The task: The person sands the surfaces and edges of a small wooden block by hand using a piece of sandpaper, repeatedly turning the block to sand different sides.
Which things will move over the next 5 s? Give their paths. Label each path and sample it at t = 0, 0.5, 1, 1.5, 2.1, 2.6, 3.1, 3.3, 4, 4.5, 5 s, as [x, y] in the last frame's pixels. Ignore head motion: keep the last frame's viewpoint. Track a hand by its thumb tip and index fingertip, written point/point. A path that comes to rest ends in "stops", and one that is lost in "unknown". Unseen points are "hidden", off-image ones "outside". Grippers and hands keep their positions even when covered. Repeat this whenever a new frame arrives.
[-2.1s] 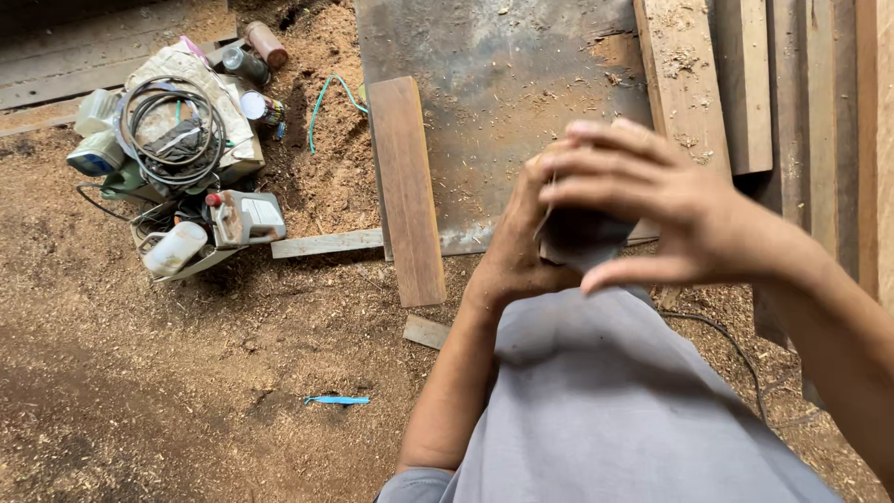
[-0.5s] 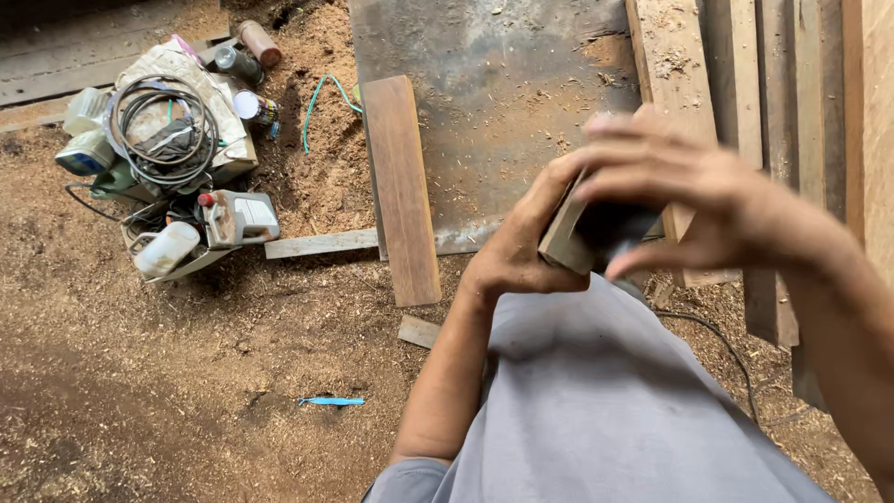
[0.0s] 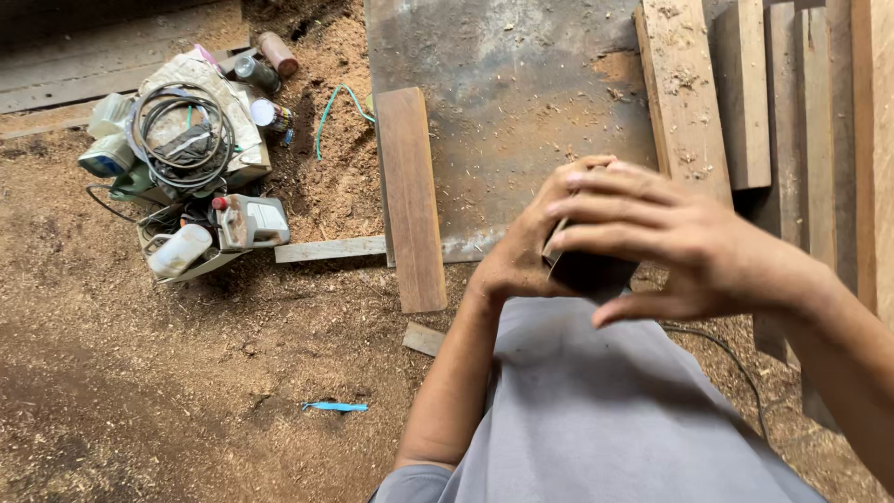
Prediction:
small wooden block: [566, 235] [590, 228] [593, 210] [598, 243] [595, 242] [618, 208] [606, 239] [591, 232] [605, 212] [591, 227] [594, 219]
piece of sandpaper: [592, 263] [628, 209] [591, 280] [618, 214] [634, 205] [599, 284] [651, 203] [613, 265] [658, 189] [624, 222] [701, 178]
left hand: [605, 293]/[615, 176] [599, 279]/[595, 149] [603, 290]/[605, 167] [603, 287]/[607, 165] [605, 288]/[618, 171] [621, 286]/[628, 176] [613, 283]/[622, 162] [616, 301]/[629, 175] [648, 278]/[586, 151] [645, 273]/[592, 161] [637, 304]/[599, 173]
right hand: [603, 317]/[568, 230] [604, 286]/[580, 197] [598, 346]/[562, 260] [609, 295]/[577, 197] [609, 294]/[581, 203] [606, 350]/[562, 263] [623, 284]/[609, 184] [612, 322]/[590, 222] [625, 254]/[623, 157] [608, 283]/[594, 193] [780, 180]/[685, 153]

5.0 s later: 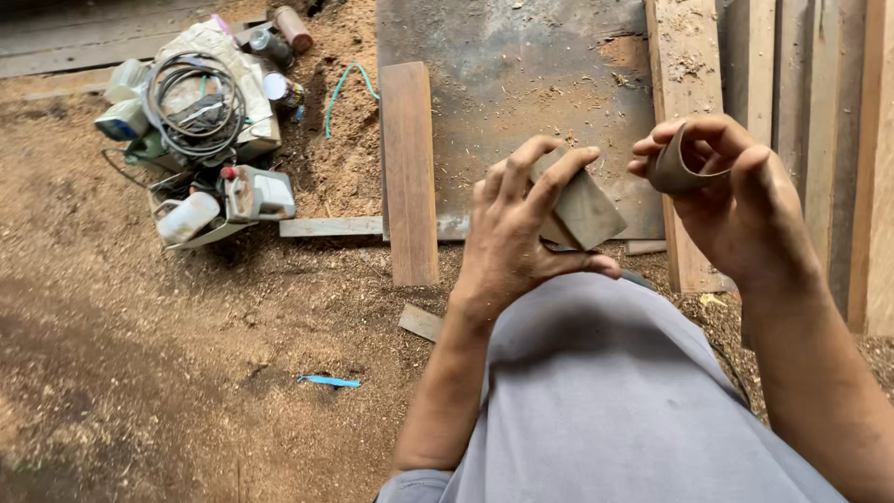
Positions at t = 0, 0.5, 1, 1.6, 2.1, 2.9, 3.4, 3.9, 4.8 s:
small wooden block: [581, 201] [582, 205] [587, 205] [594, 198] [590, 212] [564, 224] [591, 210] [582, 218] [605, 211]
piece of sandpaper: [684, 162] [647, 187] [634, 208] [639, 182] [615, 184] [617, 222] [643, 182] [630, 193] [661, 157]
left hand: [618, 287]/[589, 154] [599, 240]/[572, 168] [592, 227]/[581, 181] [608, 219]/[582, 174] [594, 235]/[583, 178] [566, 232]/[565, 183] [613, 242]/[569, 176] [618, 237]/[586, 171] [619, 241]/[591, 179]
right hand: [757, 163]/[673, 138] [684, 216]/[625, 150] [660, 242]/[617, 143] [708, 192]/[616, 143] [659, 195]/[589, 150] [663, 228]/[595, 184] [681, 196]/[619, 149] [606, 250]/[596, 166] [642, 221]/[637, 127]

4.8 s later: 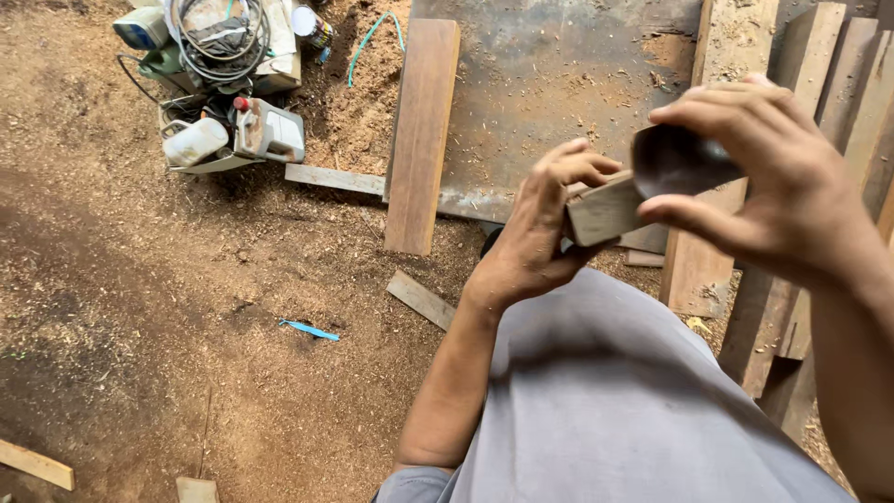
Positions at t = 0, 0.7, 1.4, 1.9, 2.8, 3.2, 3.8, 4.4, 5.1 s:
small wooden block: [612, 210] [603, 184] [568, 216] [561, 209] [562, 225] [568, 226] [561, 235] [564, 235] [551, 234]
piece of sandpaper: [680, 161] [661, 203] [578, 211] [568, 217] [551, 197] [563, 200] [550, 200] [564, 194] [547, 197]
left hand: [622, 243]/[602, 173] [616, 110]/[613, 134] [554, 197]/[510, 161] [577, 219]/[516, 178] [561, 250]/[547, 199] [569, 257]/[554, 204] [569, 258]/[552, 213] [567, 263]/[553, 211] [565, 251]/[547, 201]
right hand: [645, 227]/[662, 124] [710, 196]/[636, 149] [579, 215]/[555, 195] [579, 206]/[563, 202] [565, 190]/[553, 207] [569, 179]/[559, 197] [565, 187]/[556, 204] [574, 182]/[564, 192] [564, 191]/[556, 205]

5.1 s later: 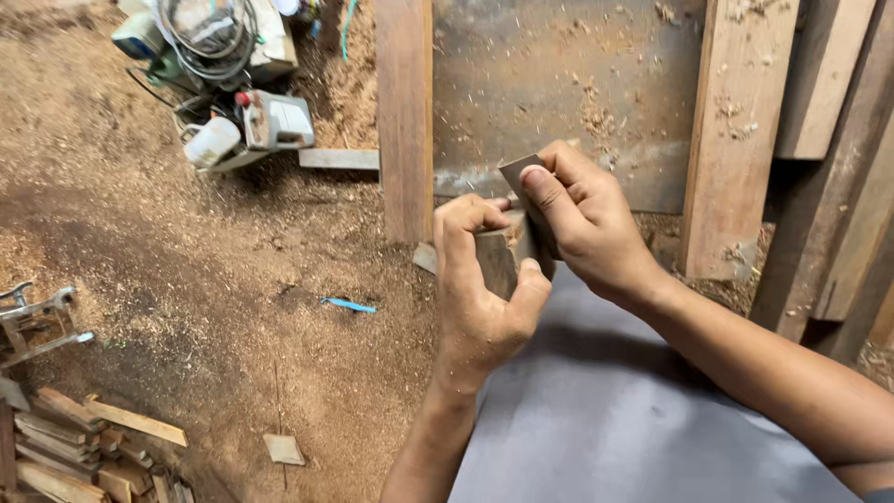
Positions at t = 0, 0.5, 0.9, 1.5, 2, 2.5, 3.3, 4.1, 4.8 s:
small wooden block: [508, 251] [525, 244] [527, 245] [522, 245] [544, 245] [501, 217] [514, 226] [514, 242] [510, 248]
piece of sandpaper: [525, 189] [549, 177] [544, 174] [547, 166] [591, 197] [544, 198] [562, 192] [564, 201] [556, 202]
left hand: [529, 266]/[498, 218] [534, 265]/[504, 223] [534, 268]/[505, 217] [529, 269]/[499, 216] [564, 280]/[546, 217] [512, 235]/[501, 187] [512, 248]/[496, 190] [519, 271]/[505, 216] [525, 272]/[512, 215]
right hand: [542, 181]/[537, 195] [543, 147]/[540, 168] [545, 142]/[545, 164] [545, 155]/[540, 165] [610, 221]/[606, 177] [564, 238]/[531, 170] [568, 224]/[552, 157] [572, 238]/[542, 162] [575, 247]/[546, 157]

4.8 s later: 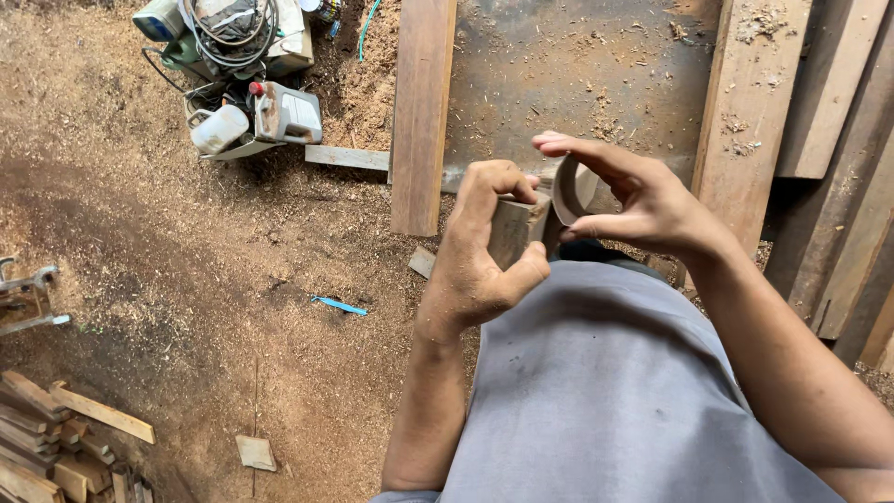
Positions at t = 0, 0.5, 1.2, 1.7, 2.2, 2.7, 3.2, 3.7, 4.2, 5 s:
small wooden block: [522, 226] [530, 225] [527, 214] [508, 205] [481, 201] [475, 195] [482, 195] [486, 195] [483, 196] [482, 165]
piece of sandpaper: [564, 193] [575, 194] [570, 198] [552, 178] [518, 153] [507, 177] [520, 177] [526, 176] [528, 176] [494, 180]
left hand: [534, 251]/[527, 194] [532, 253]/[526, 192] [526, 235]/[515, 181] [495, 201]/[471, 153] [458, 165]/[459, 152] [450, 161]/[453, 148] [450, 168]/[454, 153] [447, 165]/[456, 147] [449, 164]/[456, 146] [449, 129]/[461, 119]
right hand: [579, 237]/[558, 150] [575, 242]/[549, 156] [579, 212]/[574, 149] [563, 164]/[548, 158] [520, 137]/[503, 144] [520, 162]/[503, 159] [530, 154]/[513, 149] [533, 158]/[515, 150] [535, 153]/[518, 147] [503, 177]/[504, 184]

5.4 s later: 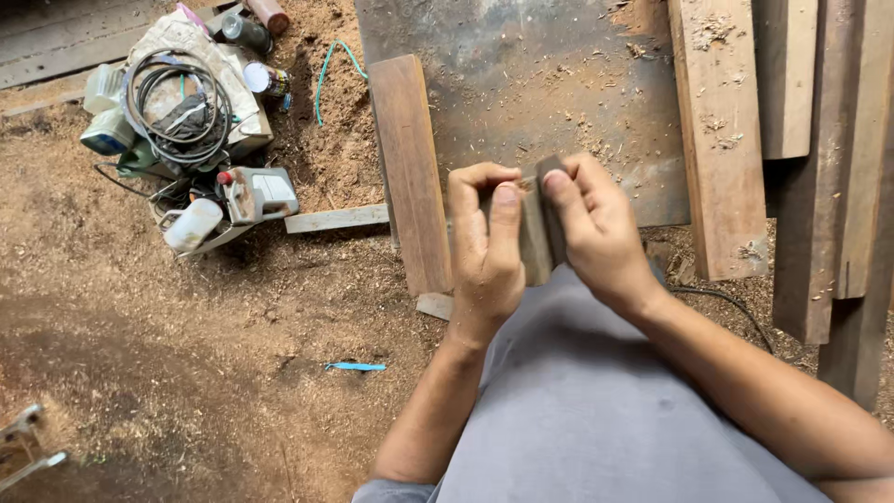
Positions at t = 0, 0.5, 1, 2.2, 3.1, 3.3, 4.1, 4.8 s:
small wooden block: [531, 231] [555, 243] [552, 240] [539, 231] [531, 248] [541, 222] [541, 232] [550, 243]
piece of sandpaper: [550, 203] [580, 240] [569, 195] [556, 251] [530, 175] [538, 256] [567, 244] [565, 212]
left hand: [505, 190]/[509, 177] [537, 211]/[538, 183] [536, 198]/[534, 175] [517, 206]/[516, 191] [507, 198]/[510, 182] [501, 194]/[503, 179] [519, 198]/[517, 182] [529, 198]/[528, 181]
right hand: [552, 190]/[545, 201] [588, 229]/[579, 236] [573, 181]/[569, 205] [548, 230]/[543, 250] [534, 190]/[529, 187] [554, 278]/[548, 264] [569, 282]/[575, 268] [567, 192]/[567, 237]

